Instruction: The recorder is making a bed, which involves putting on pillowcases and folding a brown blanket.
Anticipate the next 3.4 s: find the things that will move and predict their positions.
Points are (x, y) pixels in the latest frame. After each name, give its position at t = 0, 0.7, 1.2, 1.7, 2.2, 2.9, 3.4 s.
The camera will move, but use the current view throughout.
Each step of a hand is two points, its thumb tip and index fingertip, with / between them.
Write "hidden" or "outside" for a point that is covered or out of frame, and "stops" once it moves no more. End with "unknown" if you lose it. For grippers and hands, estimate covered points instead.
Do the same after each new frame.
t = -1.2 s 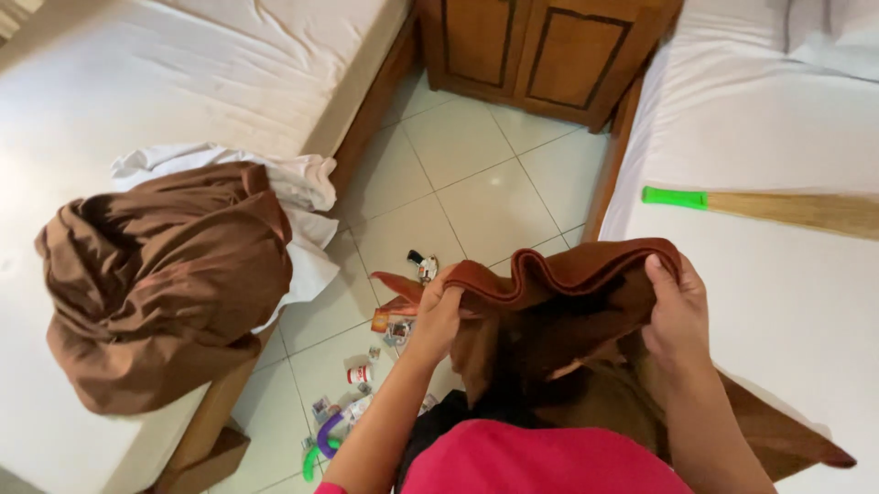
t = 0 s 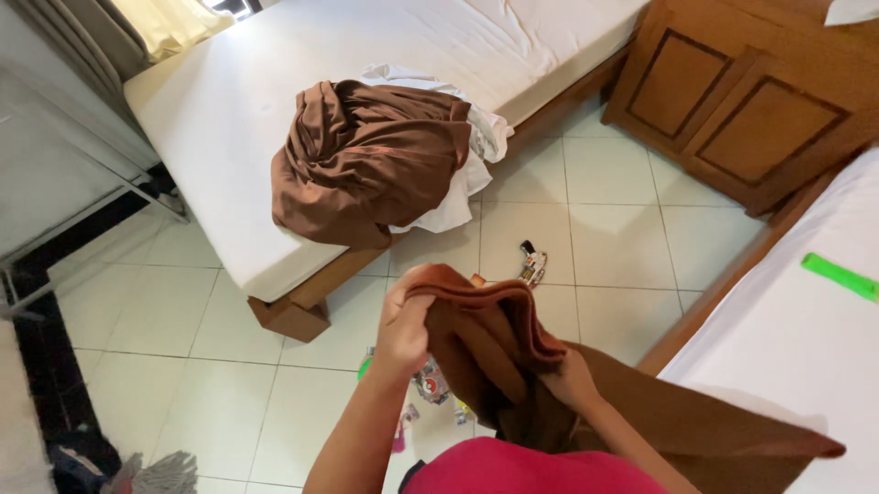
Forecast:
brown blanket with orange trim: (529, 370) (500, 392) (468, 425) (439, 469) outside outside outside
left hand: (436, 291)/(456, 284) (399, 441)/(402, 418) (437, 479)/(414, 434) outside/(384, 483) outside outside outside
right hand: (534, 367)/(532, 345) (537, 351)/(553, 320) (473, 393)/(480, 364) (453, 436)/(455, 405) (420, 480)/(428, 454) outside outside

